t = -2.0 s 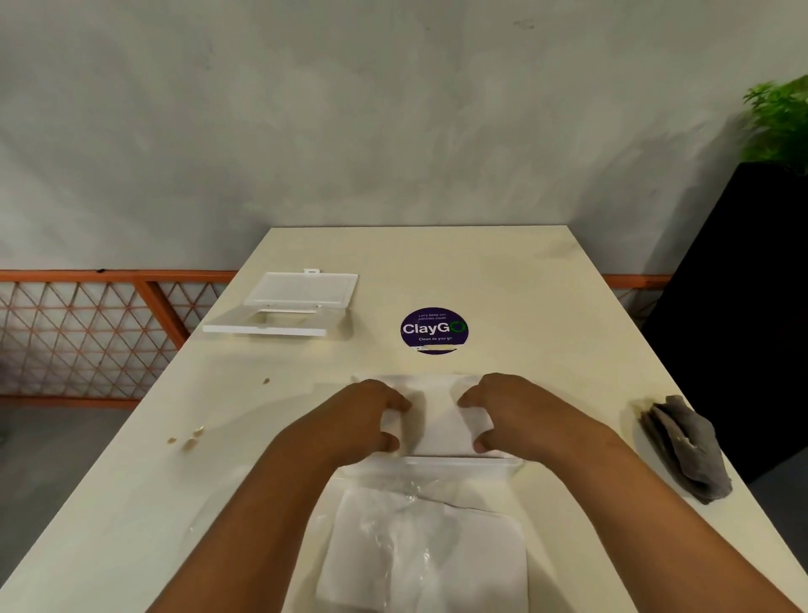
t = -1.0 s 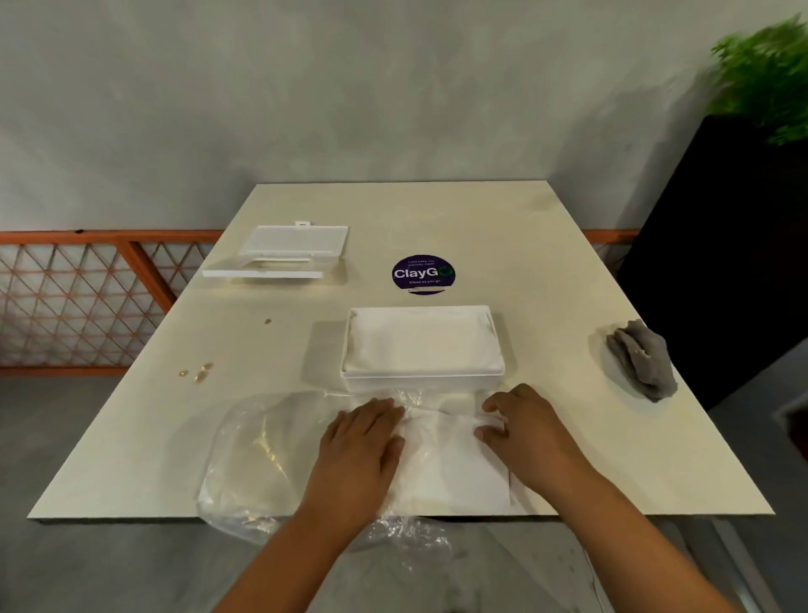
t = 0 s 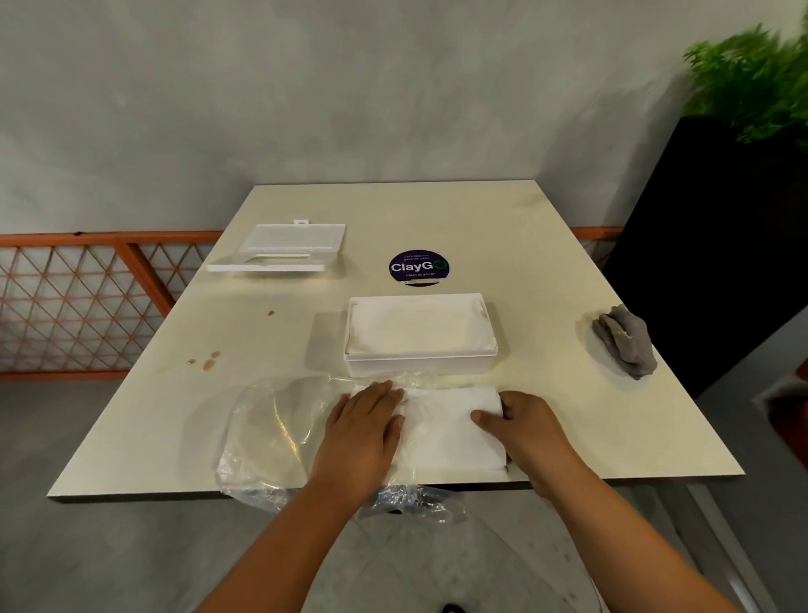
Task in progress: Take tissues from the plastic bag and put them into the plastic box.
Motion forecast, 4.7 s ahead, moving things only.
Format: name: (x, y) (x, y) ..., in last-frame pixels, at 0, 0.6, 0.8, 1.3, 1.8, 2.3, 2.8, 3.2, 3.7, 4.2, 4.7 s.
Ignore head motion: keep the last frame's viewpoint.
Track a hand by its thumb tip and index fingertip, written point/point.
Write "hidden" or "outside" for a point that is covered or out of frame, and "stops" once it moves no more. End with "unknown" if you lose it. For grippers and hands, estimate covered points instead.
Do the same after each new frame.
clear plastic bag: (309, 446) (305, 446) (305, 444) (326, 444) (326, 444) (326, 444) (326, 444) (326, 444) (326, 444) (306, 443) (303, 441)
white tissue: (436, 432) (465, 387) (470, 355) (454, 283) (421, 310) (425, 320) stops
white tissue: hidden hidden (468, 426) (468, 426) (468, 426) (468, 426) (468, 426) (468, 426) (468, 426) (468, 426) (483, 399)
left hand: (397, 416)/(399, 394) (392, 412)/(396, 390) (392, 406)/(395, 381) (391, 317)/(392, 319) (361, 307)/(348, 285) (363, 326)/(359, 298) (423, 340)/(415, 314) (398, 341)/(401, 315) (393, 336)/(400, 318) (386, 416)/(393, 399) (386, 420)/(392, 399)
right hand: (473, 409)/(480, 416) (508, 351)/(498, 357) (507, 312)/(498, 320) (504, 244)/(495, 256) (470, 291)/(479, 297) (467, 312)/(471, 294) (429, 333)/(426, 312) (448, 334)/(439, 311) (475, 318)/(472, 314) (501, 404)/(521, 391) (527, 358)/(535, 359)

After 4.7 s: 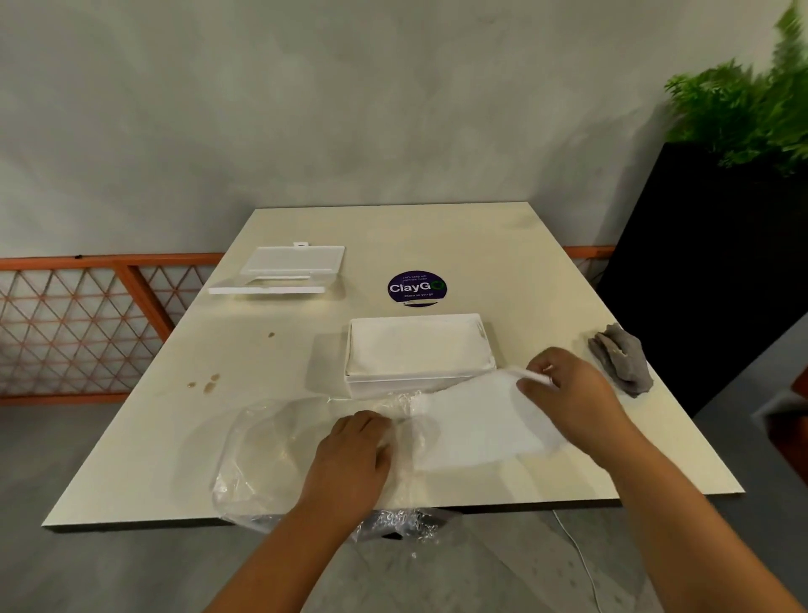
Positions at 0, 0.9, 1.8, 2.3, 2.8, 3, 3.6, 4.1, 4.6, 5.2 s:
clear plastic bag: (303, 465) (351, 436) stops
white tissue: (482, 420) (458, 289) (439, 284) (416, 286) (427, 295) (426, 308) (429, 317) (424, 336) (430, 347) (429, 346)
left hand: (386, 442)/(391, 421) (397, 293)/(395, 296) (412, 272)/(412, 259) (393, 276)/(387, 266) (382, 295)/(379, 283) (380, 309)/(355, 299) (382, 321)/(383, 315) (373, 300)/(362, 298) (419, 339)/(423, 329) (416, 345)/(425, 331)
right hand: (524, 379)/(532, 380) (503, 266)/(514, 263) (498, 297)/(442, 327) (472, 304)/(443, 317) (466, 314)/(483, 276) (473, 308)/(466, 295) (483, 310)/(473, 302) (471, 314)/(505, 327) (457, 339)/(435, 319) (458, 342)/(447, 343)

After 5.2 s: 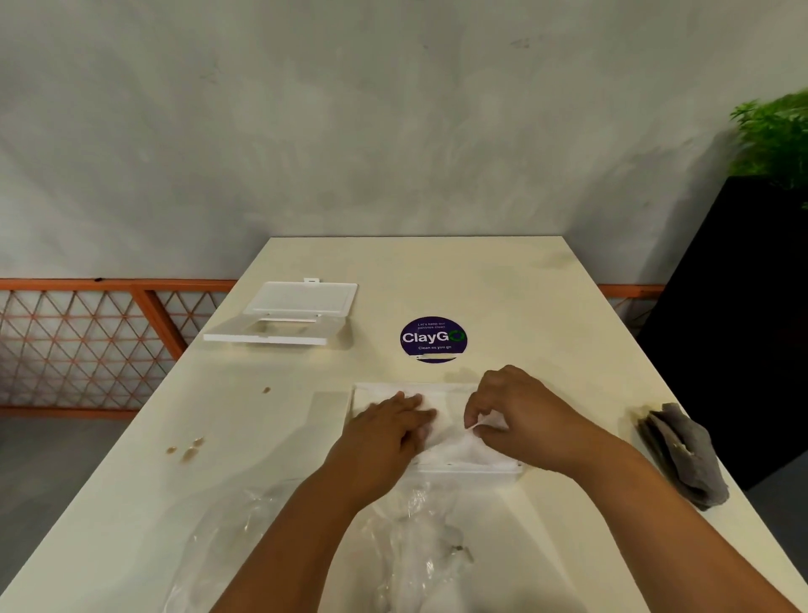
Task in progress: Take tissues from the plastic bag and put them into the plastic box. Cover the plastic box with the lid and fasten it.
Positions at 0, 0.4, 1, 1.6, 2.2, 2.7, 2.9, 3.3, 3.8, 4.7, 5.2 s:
white hinged lid: (290, 313) (290, 313) (290, 313) (290, 313) (290, 313) (290, 313) (290, 313) (290, 313) (290, 313) (289, 317) (324, 290)
clear plastic bag: (341, 546) (341, 546) (341, 546) (341, 546) (323, 585) (407, 450) (493, 336) (559, 330) (547, 340) (554, 337) (554, 337)
white tissue: (442, 427) (443, 423) (447, 423) (419, 426) stops
left hand: (426, 425)/(438, 404) (439, 438)/(435, 399) (429, 436)/(434, 397) (368, 422)/(369, 416) (304, 509)/(303, 509) (380, 362)/(382, 303) (438, 302)/(365, 249) (520, 342)/(506, 321) (514, 340)/(506, 342) (204, 314)/(200, 327) (244, 306)/(245, 319)
right hand: (478, 426)/(463, 425) (517, 470)/(488, 458) (487, 440)/(478, 402) (451, 438)/(454, 430) (394, 572)/(417, 506) (442, 395)/(444, 410) (568, 337)/(557, 342) (606, 337)/(612, 335) (588, 338)/(606, 328) (327, 330)/(331, 335) (363, 313)/(373, 314)

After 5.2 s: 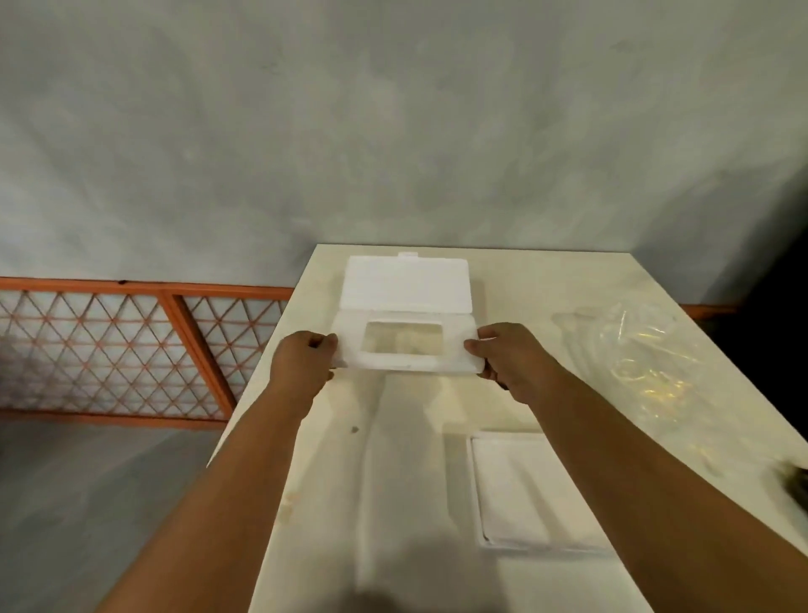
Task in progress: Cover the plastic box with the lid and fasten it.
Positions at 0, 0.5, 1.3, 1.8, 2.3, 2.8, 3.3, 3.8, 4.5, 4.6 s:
white hinged lid: (407, 313) (555, 394) (554, 429) (561, 431) (556, 426) (560, 433) (556, 430) (555, 433) (544, 428) (544, 428)
left hand: (331, 334)/(334, 349) (482, 434)/(487, 434) (481, 492)/(476, 476) (483, 503)/(484, 498) (471, 441)/(467, 441) (497, 452)/(500, 443) (569, 553)/(577, 539) (652, 571)/(678, 546) (632, 446)/(614, 425) (634, 445)/(614, 422)
right hand: (467, 345)/(471, 345) (668, 449)/(655, 425) (670, 495)/(667, 459) (516, 566)/(498, 535) (499, 471)/(493, 458) (531, 489)/(516, 480) (611, 554)/(603, 537) (689, 554)/(684, 533) (642, 427)/(639, 447) (632, 430)/(632, 444)

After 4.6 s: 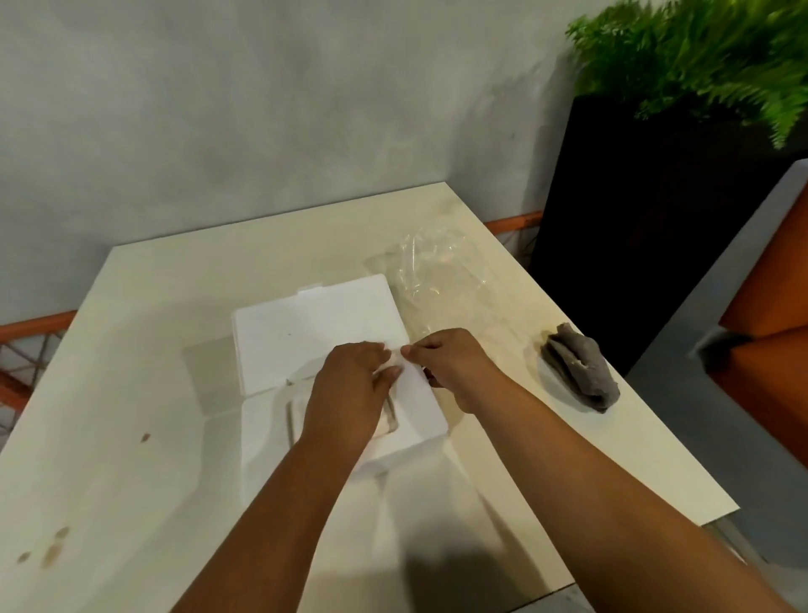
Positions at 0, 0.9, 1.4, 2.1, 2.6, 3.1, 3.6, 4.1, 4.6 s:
white plastic box: (351, 447) (351, 442) (323, 404) (299, 352) stops
white hinged lid: (328, 373) (325, 375) (295, 333) (275, 295) (267, 290) stops
white tissue: hidden (335, 418) (302, 376) (279, 325) (273, 319) stops
left hand: (395, 363)/(385, 347) (247, 383)/(261, 402) (206, 365)/(219, 349) (210, 316)/(222, 307) (276, 324)/(270, 330) (278, 326)/(266, 352) (277, 329)/(264, 355) (262, 316)/(263, 319) (271, 303)/(274, 315)
right hand: (400, 349)/(407, 361) (399, 344)/(405, 365) (390, 316)/(379, 310) (349, 284)/(344, 281) (314, 318)/(311, 320) (309, 319)/(295, 303) (306, 308)/(304, 319) (305, 316)/(311, 321) (294, 312)/(299, 312)

